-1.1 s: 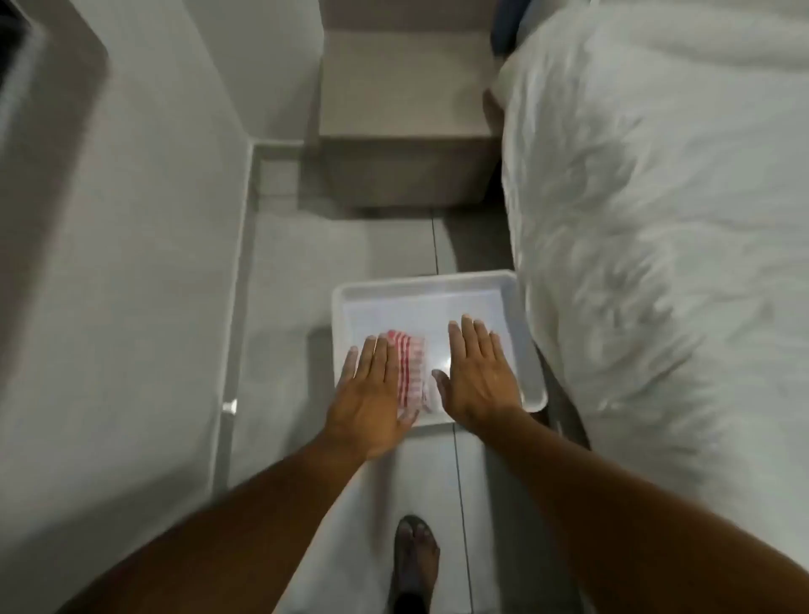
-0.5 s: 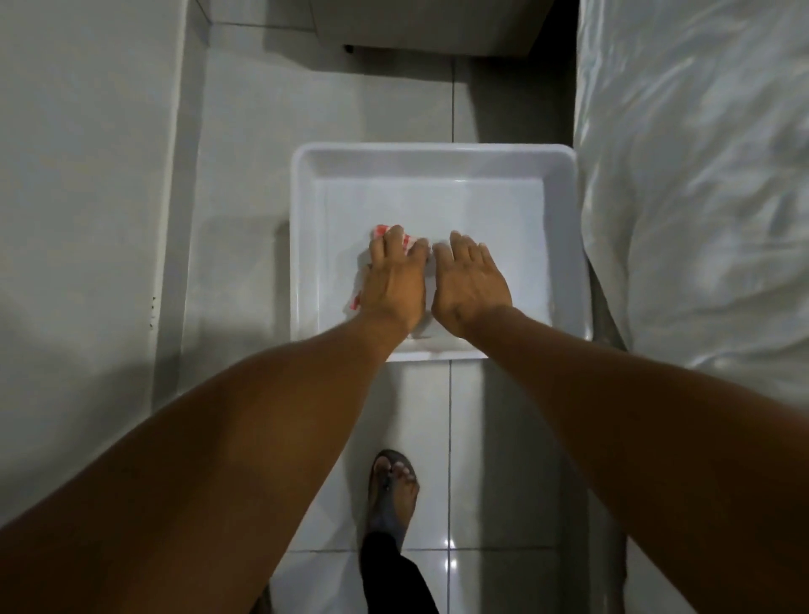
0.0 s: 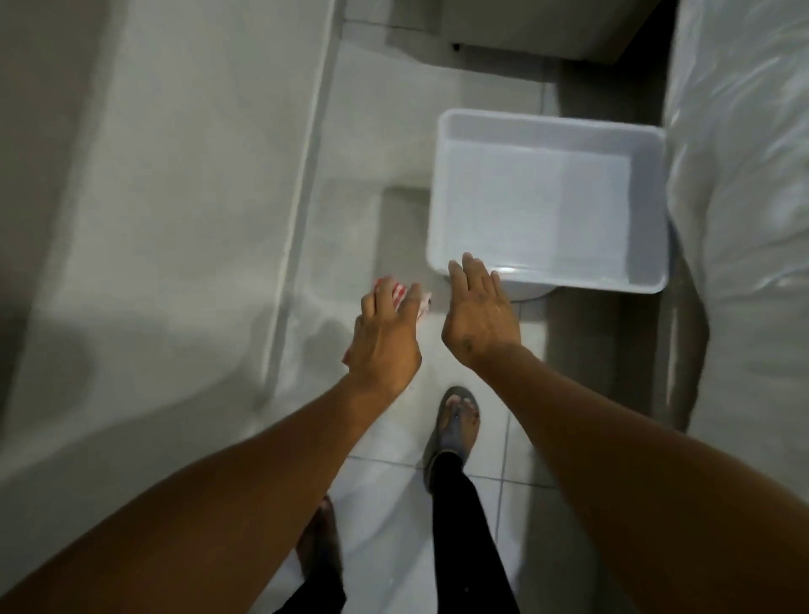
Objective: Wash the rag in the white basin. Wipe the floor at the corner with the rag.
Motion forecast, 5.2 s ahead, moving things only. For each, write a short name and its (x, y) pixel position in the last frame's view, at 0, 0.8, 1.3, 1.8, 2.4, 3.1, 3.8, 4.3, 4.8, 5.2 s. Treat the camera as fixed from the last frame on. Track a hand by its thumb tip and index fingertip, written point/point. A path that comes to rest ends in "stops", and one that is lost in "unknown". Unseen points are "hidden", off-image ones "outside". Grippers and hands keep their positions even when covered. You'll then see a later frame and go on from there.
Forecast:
red and white striped rag: (398, 311) (292, 397) (292, 390) (295, 371) (300, 330) (309, 291) (305, 313) (309, 282) (298, 341) (326, 251)
left hand: (411, 344)/(416, 281) (305, 420)/(292, 386) (296, 404)/(295, 375) (298, 382)/(303, 356) (306, 337)/(310, 314) (316, 299)/(324, 276) (306, 325)/(318, 298) (315, 296)/(322, 270) (304, 355)/(316, 329) (329, 261)/(346, 239)
right hand: (461, 307)/(458, 256) (353, 392)/(359, 360) (332, 382)/(348, 333) stops

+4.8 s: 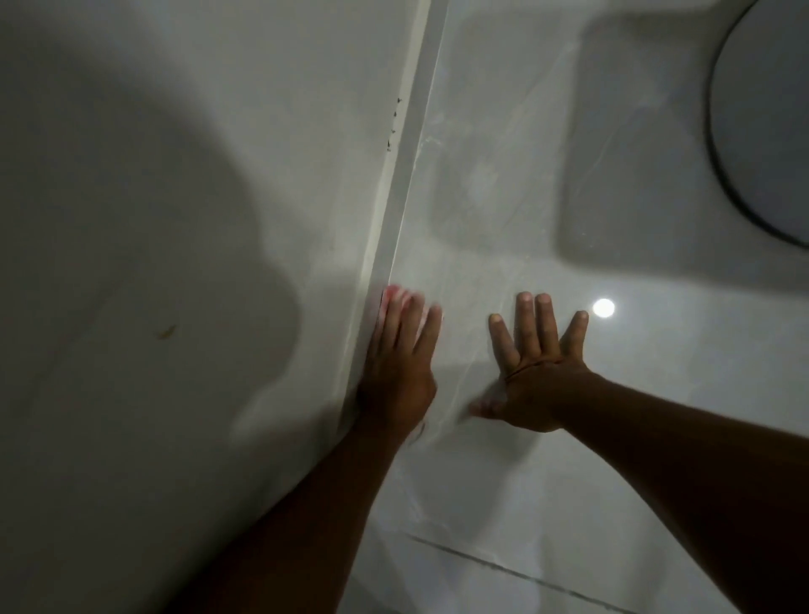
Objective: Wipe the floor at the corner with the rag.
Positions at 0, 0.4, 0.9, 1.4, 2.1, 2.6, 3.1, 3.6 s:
red and white striped rag: (398, 329) (457, 153) (417, 256) (407, 308) (399, 350) (444, 133) (411, 294) (427, 199)
left hand: (407, 357)/(431, 308) (463, 174)/(499, 129) (430, 289)/(439, 233) (425, 332)/(431, 284) (402, 375)/(424, 330) (449, 157)/(468, 100) (422, 323)/(439, 278) (440, 228)/(451, 169)

